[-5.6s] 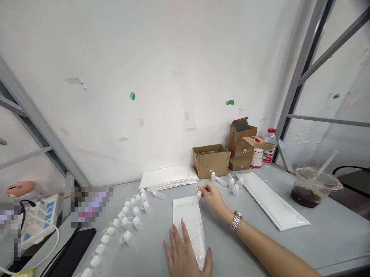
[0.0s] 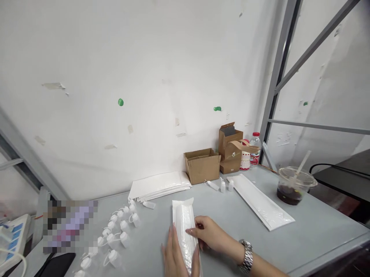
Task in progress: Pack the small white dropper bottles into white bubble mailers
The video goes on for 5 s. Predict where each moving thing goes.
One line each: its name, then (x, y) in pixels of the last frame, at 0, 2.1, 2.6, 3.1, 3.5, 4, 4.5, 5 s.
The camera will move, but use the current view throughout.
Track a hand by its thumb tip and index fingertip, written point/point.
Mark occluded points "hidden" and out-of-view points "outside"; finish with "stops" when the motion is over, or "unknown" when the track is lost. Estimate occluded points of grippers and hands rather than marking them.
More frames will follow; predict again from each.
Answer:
white bubble mailer: (186, 232) (268, 180) (254, 192) stops
white bubble mailer: (159, 184) (159, 184) (159, 184) (159, 184) (159, 184) (155, 184) (163, 162) (203, 242)
right hand: (185, 229)/(195, 234) (302, 199)/(296, 192) (287, 219)/(272, 210) (272, 210)/(262, 200) (181, 191)/(178, 186) (171, 188)/(172, 182) (186, 163)/(184, 165) (201, 194)/(208, 198)

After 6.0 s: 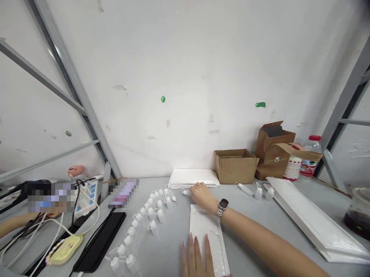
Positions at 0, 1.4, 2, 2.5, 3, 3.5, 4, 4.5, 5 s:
white bubble mailer: (206, 240) (209, 233) (210, 240) (210, 240) (209, 231) (217, 236) stops
small white dropper bottle: (187, 192) (210, 199) hidden hidden hidden hidden hidden hidden hidden
small white dropper bottle: (173, 197) (173, 197) (173, 197) (174, 192) (215, 197) (213, 202) hidden hidden hidden
small white dropper bottle: (246, 189) (246, 189) (246, 189) (246, 189) (246, 189) (246, 189) (245, 188) (243, 187) (210, 197)
left hand: (222, 263)/(205, 236) (201, 239)/(194, 219) (206, 239)/(197, 220) (207, 240)/(198, 220) (213, 247)/(188, 220) (218, 254)/(195, 220) (218, 254)/(194, 221) (216, 250)/(192, 221) (217, 250)/(196, 221)
right hand: (191, 194)/(190, 191) (207, 200)/(207, 194) (189, 191)/(186, 191) (176, 194)/(177, 193) (214, 193)/(216, 193) (210, 199)/(212, 202) (238, 188)/(233, 184) (242, 191)/(238, 192) (207, 197)/(205, 191)

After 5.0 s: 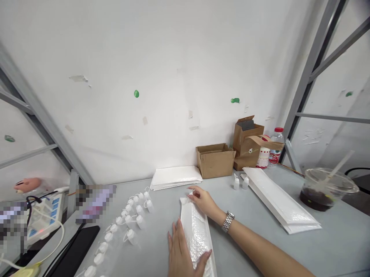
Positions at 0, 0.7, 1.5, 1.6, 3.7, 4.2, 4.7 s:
white bubble mailer: (196, 234) (197, 235) (181, 196) (180, 210) (266, 186) (273, 187) (273, 187)
small white dropper bottle: (236, 183) (236, 183) (236, 183) (236, 183) (236, 183) (236, 183) (224, 178)
left hand: (200, 246)/(178, 222) (200, 245)/(179, 221) (191, 210)/(179, 191) (189, 214)/(186, 204) unknown
right hand: (190, 194)/(187, 189) (183, 206)/(188, 212) (185, 199)/(180, 190) (187, 196)/(182, 190) (312, 216)/(286, 201) (240, 187)/(245, 177) (221, 177)/(223, 180)

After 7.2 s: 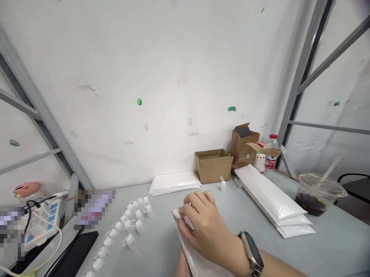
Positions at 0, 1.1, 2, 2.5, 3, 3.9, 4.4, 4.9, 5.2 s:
white bubble mailer: (198, 254) (194, 240) hidden hidden (193, 238) (185, 251) (182, 255) (176, 251) (186, 249)
small white dropper bottle: (223, 185) (202, 200) hidden hidden hidden hidden hidden hidden hidden
small white dropper bottle: (238, 182) (238, 182) (224, 183) (217, 184) (194, 201) hidden hidden hidden hidden
small white dropper bottle: hidden hidden hidden hidden hidden (148, 211) (148, 211) (163, 201) (177, 205)
left hand: (203, 244)/(191, 220) (197, 243)/(193, 241) unknown
right hand: (181, 215)/(182, 220) (200, 201)/(197, 195) (235, 181)/(233, 181) (217, 188)/(216, 182) (192, 207)/(194, 195) (179, 219)/(190, 227) (152, 206)/(153, 200) (164, 188)/(162, 195) (177, 191)/(178, 199)

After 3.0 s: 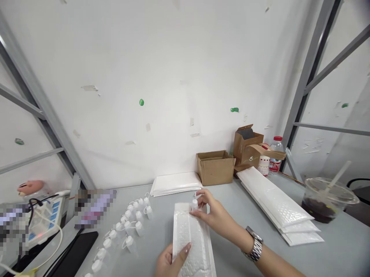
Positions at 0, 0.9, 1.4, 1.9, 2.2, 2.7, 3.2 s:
white bubble mailer: (193, 242) (185, 255) (181, 259) (175, 255) (186, 254) (191, 252) (192, 251)
small white dropper bottle: hidden (148, 213) (148, 213) (163, 203) (178, 207) (185, 208) (189, 207)
left hand: (187, 241)/(191, 243) (178, 247)/(183, 244) (174, 249)/(180, 244) (165, 248)/(172, 244) (176, 249)/(184, 244) (179, 248)/(188, 245) (181, 249)/(191, 245)
right hand: (193, 210)/(195, 197) (180, 222)/(190, 230) (152, 208)/(153, 201) (164, 189)/(163, 196) (177, 193)/(178, 201) (185, 192)/(186, 200) (190, 190)/(189, 198)

